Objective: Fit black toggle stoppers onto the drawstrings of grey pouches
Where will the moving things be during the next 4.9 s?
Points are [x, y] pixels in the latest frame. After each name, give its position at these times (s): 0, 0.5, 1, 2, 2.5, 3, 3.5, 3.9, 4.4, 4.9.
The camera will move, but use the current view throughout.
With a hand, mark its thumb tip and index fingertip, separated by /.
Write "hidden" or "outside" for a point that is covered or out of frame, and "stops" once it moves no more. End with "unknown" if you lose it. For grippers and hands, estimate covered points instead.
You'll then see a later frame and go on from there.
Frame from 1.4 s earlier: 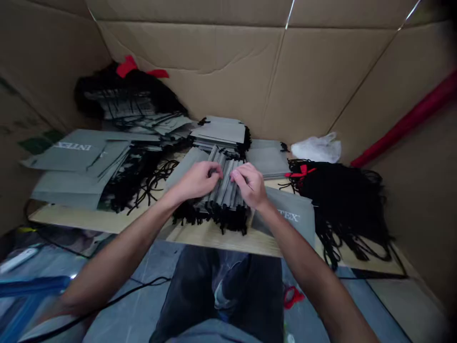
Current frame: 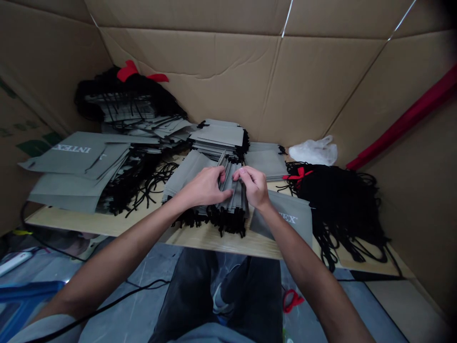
left hand: [230, 191]/[223, 183] [224, 185]/[225, 177] [226, 187]/[226, 182] [213, 163]/[219, 156] [209, 165]/[216, 154] [223, 173]/[221, 162] [210, 173]/[215, 171] [218, 167]/[217, 173] [216, 180]/[216, 167] [221, 181]/[218, 172]
right hand: [240, 168]/[236, 182] [239, 168]/[236, 183] [237, 172]/[235, 186] [226, 179]/[225, 169] [227, 176]/[227, 172] [225, 178]/[228, 173] [227, 178]/[229, 172] stops

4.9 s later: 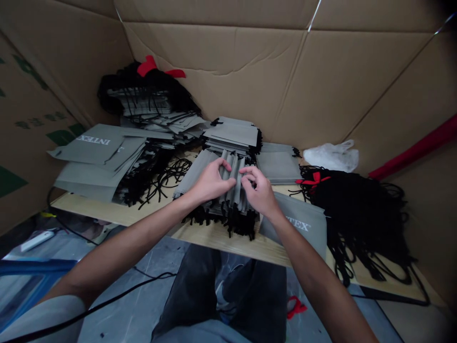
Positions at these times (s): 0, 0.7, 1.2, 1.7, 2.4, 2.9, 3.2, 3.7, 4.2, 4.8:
left hand: [234, 181]/[231, 171] [236, 184]/[232, 174] [230, 184]/[235, 179] [239, 188]/[232, 179] [227, 181]/[232, 176] [230, 189]/[230, 175] [230, 190]/[232, 184] [237, 185]/[230, 182] [232, 185]/[231, 173] [230, 185]/[236, 175]
right hand: [243, 178]/[240, 174] [239, 182]/[240, 174] [248, 185]/[241, 175] [240, 181]/[246, 174] [249, 182]/[238, 188] [251, 182]/[236, 181] [252, 184]/[248, 178] [239, 182]/[245, 179] [248, 188]/[245, 175] [242, 185]/[247, 174]

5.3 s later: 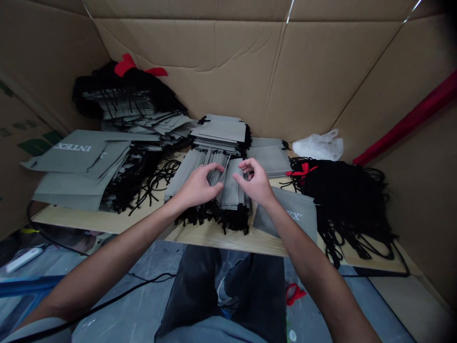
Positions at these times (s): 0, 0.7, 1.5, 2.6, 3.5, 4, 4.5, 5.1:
left hand: [223, 183]/[225, 173] [221, 172]/[224, 164] [225, 175]/[224, 164] [217, 181]/[218, 165] [215, 181]/[218, 166] [214, 178]/[217, 160] [213, 175]/[216, 163] [210, 174]/[210, 155]
right hand: [235, 174]/[239, 168] [227, 178]/[224, 177] [226, 177]/[231, 175] [223, 185]/[228, 179] [234, 185]/[226, 178] [225, 186]/[213, 178] [231, 182]/[226, 184] [230, 186]/[213, 179]

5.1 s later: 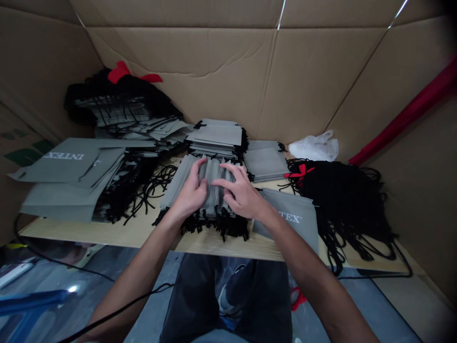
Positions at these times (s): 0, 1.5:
left hand: [207, 180]/[206, 159] [194, 174]/[194, 173]
right hand: [229, 191]/[211, 184] [237, 171]/[238, 154]

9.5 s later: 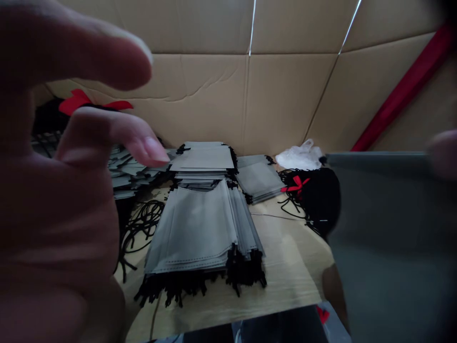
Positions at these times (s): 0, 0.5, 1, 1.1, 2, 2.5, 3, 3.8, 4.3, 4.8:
grey INTEX pouch: hidden [309, 198] [304, 196] [304, 197] [272, 212] [245, 260] [249, 260] [238, 269] [241, 288] [236, 292]
thin black threading tool: hidden hidden hidden hidden [272, 179] [371, 181] [389, 184] [372, 219] [374, 191] [338, 215]

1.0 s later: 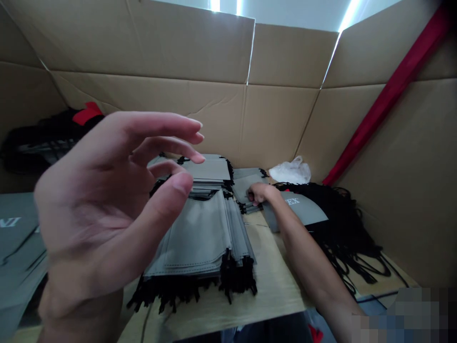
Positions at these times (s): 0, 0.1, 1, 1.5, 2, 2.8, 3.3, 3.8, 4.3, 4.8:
grey INTEX pouch: [294, 209] [294, 209] [261, 218] [238, 250] [240, 249] [232, 254] [234, 268] [230, 273] [239, 270] [240, 275]
thin black threading tool: hidden hidden [261, 191] [318, 195] [323, 197] [315, 218] [320, 202] [301, 218] [292, 198] [304, 223]
left hand: [199, 173]/[204, 128] [207, 173]/[209, 135] [248, 176]/[250, 183] [243, 189]/[244, 202] [249, 199]/[259, 208] [241, 194]/[242, 193] [235, 221]/[253, 223] [235, 216]/[240, 222] [227, 225]/[241, 225] [233, 237]/[247, 235]
right hand: [250, 205]/[251, 200] [249, 203]/[251, 199] [244, 180]/[243, 184] [257, 185]/[258, 178] [257, 182]/[261, 185] [258, 196]/[251, 197] [256, 210]/[256, 206] [253, 214]/[249, 217] [252, 215]/[248, 214] [255, 216]/[253, 223]

